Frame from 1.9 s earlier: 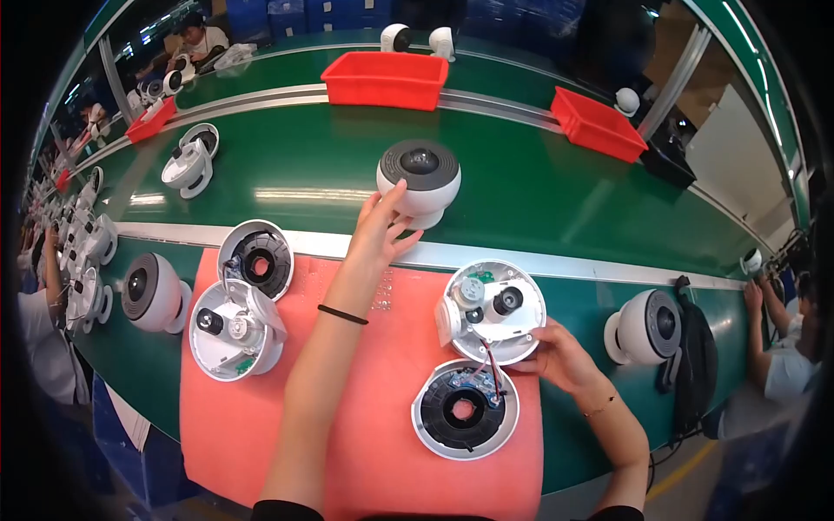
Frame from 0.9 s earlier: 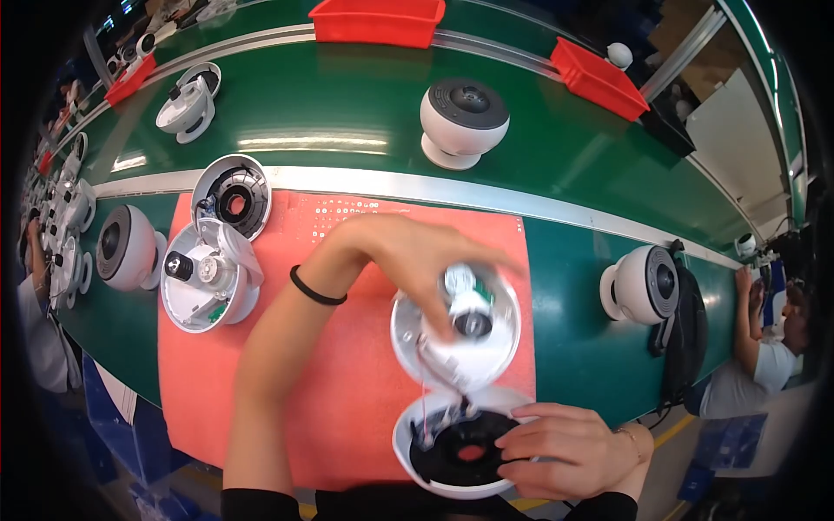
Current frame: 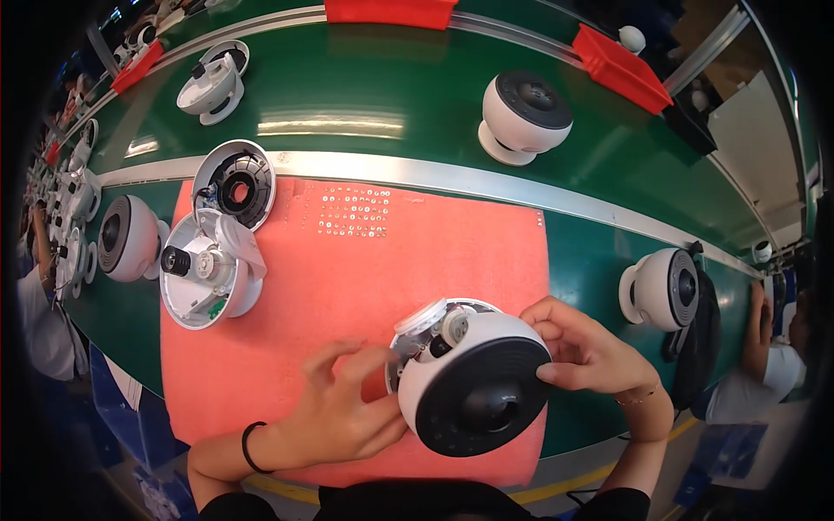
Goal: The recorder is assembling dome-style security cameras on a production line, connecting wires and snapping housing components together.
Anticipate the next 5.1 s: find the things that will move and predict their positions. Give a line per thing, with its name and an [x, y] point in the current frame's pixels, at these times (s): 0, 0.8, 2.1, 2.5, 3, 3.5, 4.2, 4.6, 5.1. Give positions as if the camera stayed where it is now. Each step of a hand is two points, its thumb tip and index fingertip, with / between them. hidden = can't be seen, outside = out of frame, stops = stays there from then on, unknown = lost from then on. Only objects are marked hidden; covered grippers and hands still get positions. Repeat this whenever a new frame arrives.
white dome camera with black face: [470, 378] [463, 370] [457, 370] [463, 381] [455, 381] [452, 384] [455, 383] [461, 387] [454, 383]
left hand: [401, 420]/[399, 404] [420, 417]/[368, 384] [427, 404]/[366, 388] [430, 436]/[378, 403] [402, 485]/[401, 441] [399, 479]/[406, 437] [411, 474]/[417, 438] [413, 469]/[393, 411] [415, 486]/[396, 449]
right hand: [540, 382]/[516, 332] [501, 350]/[514, 332] [482, 433]/[478, 369] [503, 424]/[509, 325] [503, 473]/[517, 437] [501, 480]/[495, 436] [491, 489]/[494, 432] [509, 474]/[525, 392] [499, 486]/[496, 424]

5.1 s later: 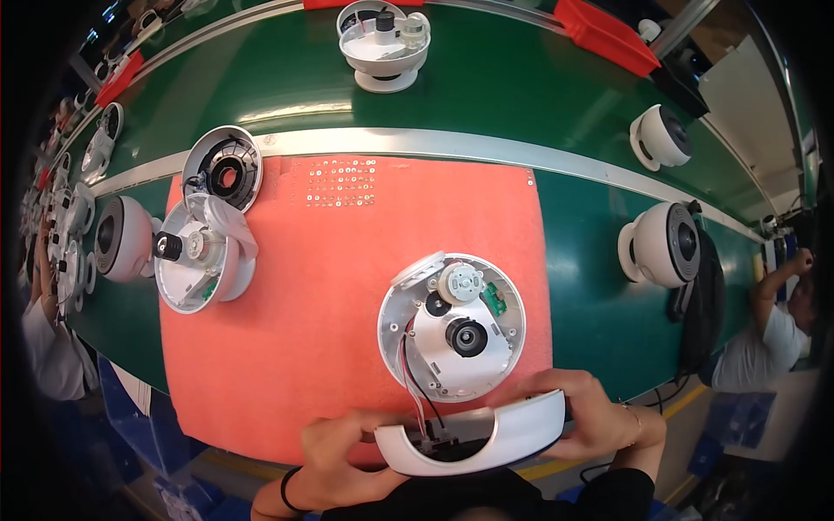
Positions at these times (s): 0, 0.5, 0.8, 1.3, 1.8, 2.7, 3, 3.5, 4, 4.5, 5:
white dome camera with black face: [456, 349] [473, 352] [483, 354] [468, 339] [461, 336] [458, 333] [451, 331] [454, 329] stops
left hand: [424, 462]/[401, 423] [408, 446]/[387, 390] [416, 429]/[402, 373] [416, 403]/[391, 345] [418, 377]/[366, 356] [418, 370]/[370, 349] [412, 369]/[362, 348] [415, 370]/[359, 348] [417, 371]/[362, 345] [412, 370]/[364, 352] [423, 364]/[365, 353]
right hand: [511, 457]/[503, 390] [526, 429]/[531, 331] [539, 415]/[533, 317] [516, 394]/[511, 307] [512, 292]/[536, 302] [485, 341]/[489, 292] [493, 386]/[452, 339] [480, 408]/[446, 338] [484, 395]/[454, 277] [493, 410]/[488, 241] [489, 398]/[486, 258]

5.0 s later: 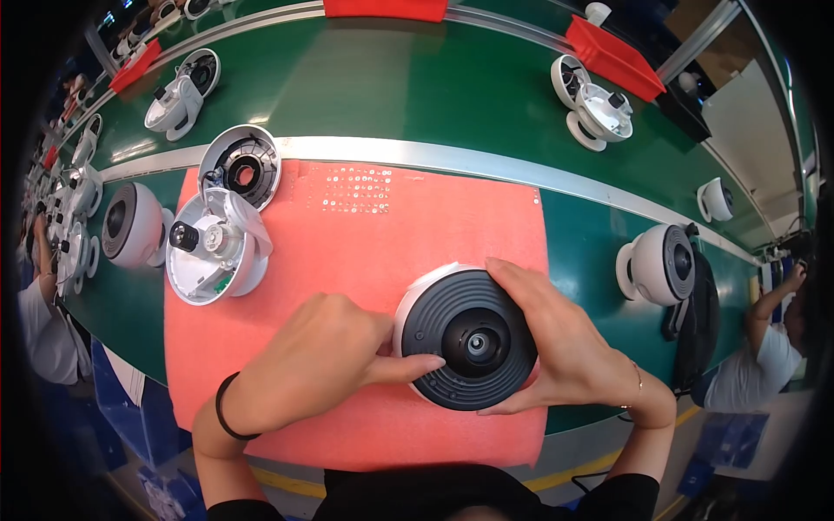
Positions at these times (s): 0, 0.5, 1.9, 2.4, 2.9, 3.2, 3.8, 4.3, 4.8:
white dome camera with black face: [467, 337] [470, 344] [545, 216] [540, 113] [533, 72] [514, 64] [476, 68] [477, 89] [567, 130]
white dome camera with black face: [598, 111] [598, 111] [598, 111] [598, 111] [598, 111] [662, 148] [661, 157] [651, 66] [433, 216]
left hand: [432, 367]/[374, 354] [437, 370]/[431, 315] [418, 238]/[433, 175] [369, 78]/[420, 76] [457, 65]/[477, 68] [447, 65]/[465, 72] [502, 114]/[436, 79] [439, 78]/[432, 104] [380, 344]/[411, 294]
right hand: [492, 403]/[496, 269] [500, 376]/[496, 276] [499, 244]/[510, 150] [452, 173]/[537, 80] [543, 70]/[513, 87] [661, 139]/[673, 176] [666, 168]/[668, 164] [670, 95]/[661, 92] [519, 232]/[490, 191]

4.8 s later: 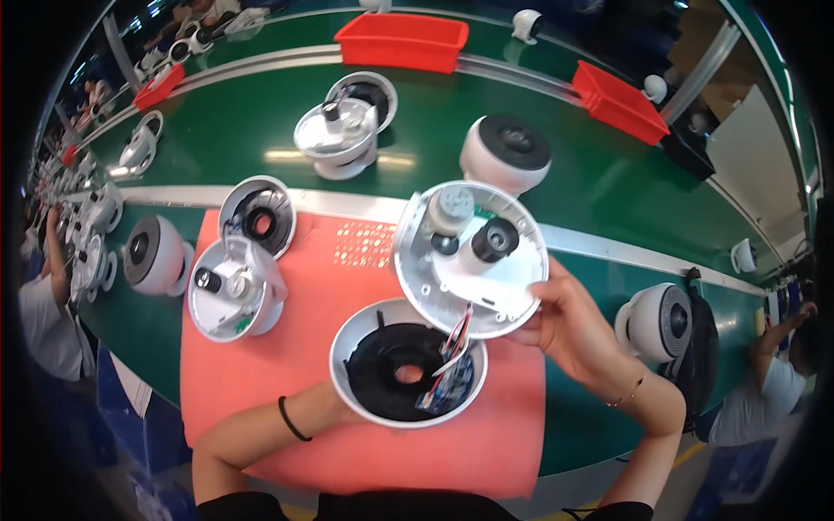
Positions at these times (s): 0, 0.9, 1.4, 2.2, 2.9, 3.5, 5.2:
white dome camera with black face: [463, 271] [456, 323] [471, 413] [479, 414] [479, 408] [477, 409] [485, 209]
left hand: [405, 382]/[435, 339] [364, 377]/[393, 357] [426, 425]/[440, 350] [409, 455]/[424, 437] [447, 457]/[413, 414] [442, 449]/[386, 428] [380, 180]/[415, 172]
right hand: [537, 286]/[512, 248] [471, 489]/[423, 485] [539, 487]/[525, 477] [532, 426]/[528, 386] [529, 419]/[523, 378] [511, 392]/[525, 370] [443, 269]/[513, 177]

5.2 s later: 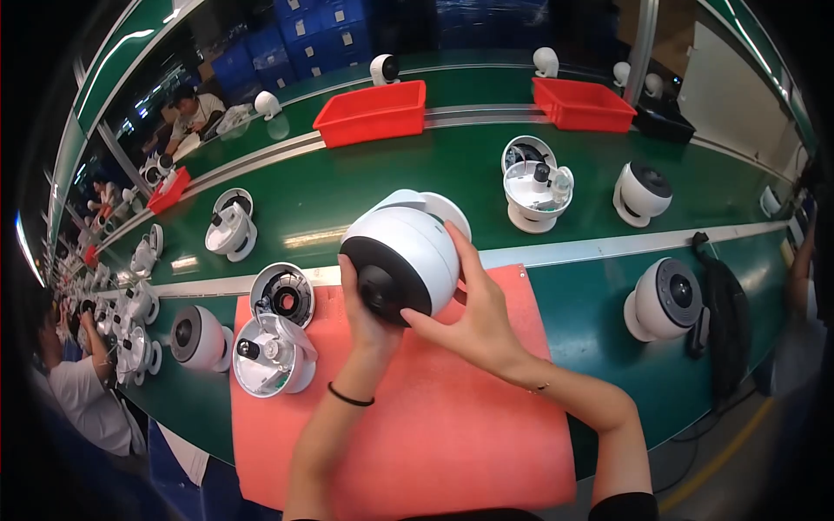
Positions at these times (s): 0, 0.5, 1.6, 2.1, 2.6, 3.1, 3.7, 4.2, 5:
white dome camera with black face: [401, 259] [408, 213] [632, 196] stops
white dome camera with black face: [536, 189] [536, 189] [469, 392] [454, 392] [473, 393] [469, 415] [472, 405] [479, 417] [470, 417]
left hand: [345, 254]/[379, 240] [376, 187]/[397, 199] [370, 404]/[422, 407] [395, 510]/[384, 437] [445, 447]/[469, 433] [438, 475]/[438, 451] [424, 440]/[410, 417] [400, 458]/[407, 440] [439, 466]/[405, 435]
right hand: [409, 317]/[452, 223] [469, 208]/[477, 213] [520, 333]/[494, 330] [440, 513]/[402, 507] [518, 511]/[493, 510] [539, 459]/[540, 399] [532, 408]/[510, 362] [527, 417]/[509, 374] [513, 420]/[512, 399]

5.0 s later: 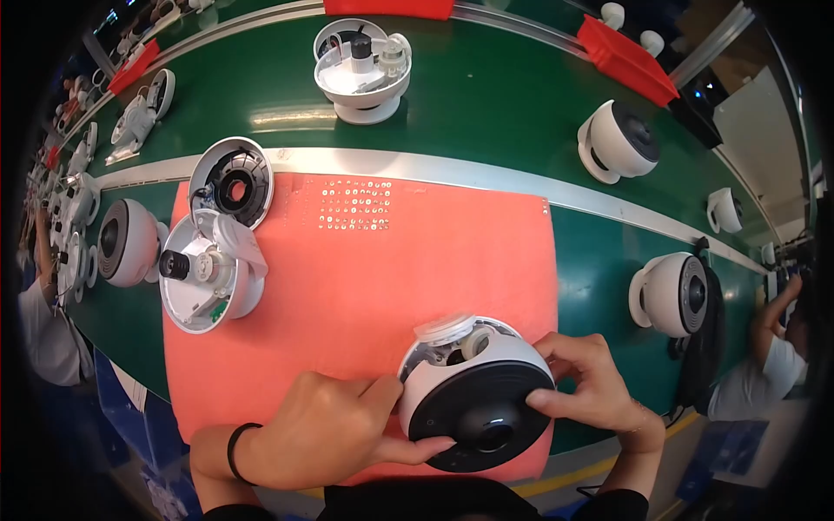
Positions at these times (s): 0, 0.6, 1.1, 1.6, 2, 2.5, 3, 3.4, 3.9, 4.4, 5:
white dome camera with black face: [477, 393] [473, 390] [469, 393] [470, 403] [468, 368] [433, 152] [439, 147] [608, 131] [586, 139] [614, 243] [640, 255]
white dome camera with open housing: [362, 73] [362, 73] [362, 73] [362, 73] [362, 73] [362, 73] [362, 73] [362, 73] [362, 73] [362, 73] [560, 134]
left hand: [425, 444]/[385, 401] [429, 426]/[362, 395] [423, 426]/[356, 395] [444, 437]/[433, 366] [448, 434]/[437, 294] [268, 151]/[351, 107] [300, 129]/[370, 88] [342, 268]/[464, 76] [457, 225]/[457, 96] [540, 127]/[493, 118] [492, 114]/[493, 126]
right hand: [522, 401]/[522, 371] [515, 362]/[539, 351] [490, 444]/[487, 409] [495, 404]/[488, 327] [463, 422]/[542, 263] [429, 288]/[541, 107] [427, 256]/[540, 108] [642, 154]/[544, 116] [634, 159]/[541, 128] [643, 264]/[614, 243] [598, 332]/[563, 304]

